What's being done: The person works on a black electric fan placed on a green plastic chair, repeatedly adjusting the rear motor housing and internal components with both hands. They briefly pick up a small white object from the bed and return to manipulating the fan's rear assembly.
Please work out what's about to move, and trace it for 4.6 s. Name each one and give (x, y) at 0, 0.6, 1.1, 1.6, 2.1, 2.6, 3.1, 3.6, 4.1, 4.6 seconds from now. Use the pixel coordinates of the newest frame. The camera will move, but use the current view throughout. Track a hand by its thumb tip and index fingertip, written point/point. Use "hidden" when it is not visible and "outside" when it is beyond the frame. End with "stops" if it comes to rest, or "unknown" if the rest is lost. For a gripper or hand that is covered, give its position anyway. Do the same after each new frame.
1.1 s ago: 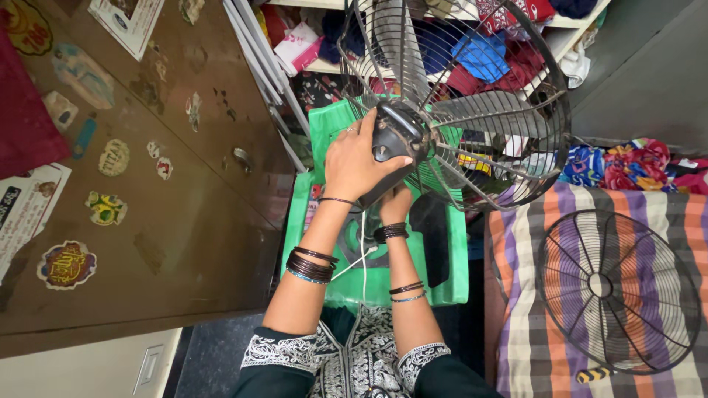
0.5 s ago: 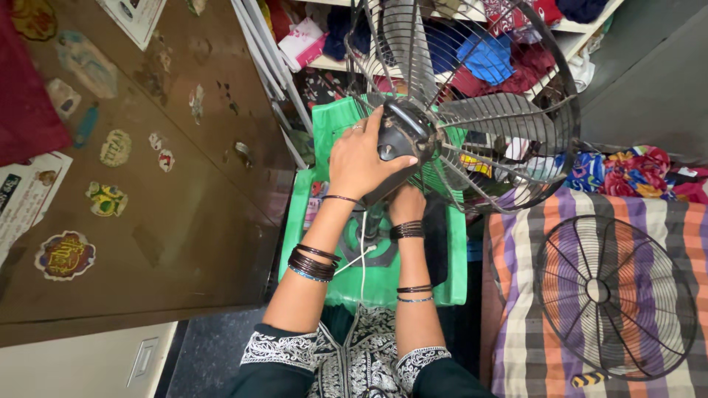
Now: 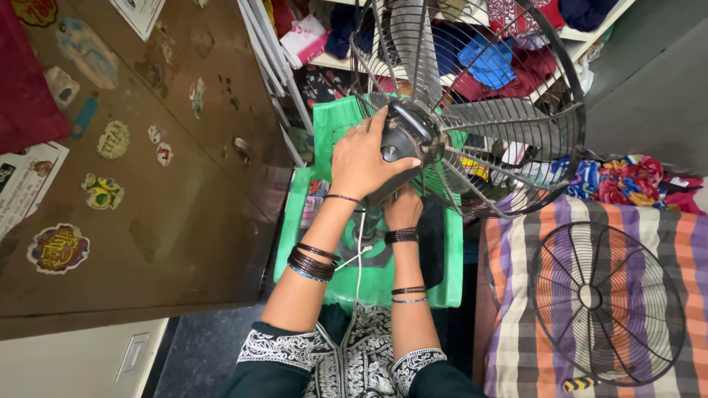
right hand: (386, 185)/(398, 177) (394, 179)/(395, 173) (393, 185)/(393, 189) (393, 171)/(388, 174) (397, 172)/(388, 173) (400, 176)/(391, 180) (398, 178)/(392, 181) (386, 182)/(395, 181) (399, 176)/(394, 183) (395, 183)/(393, 182)

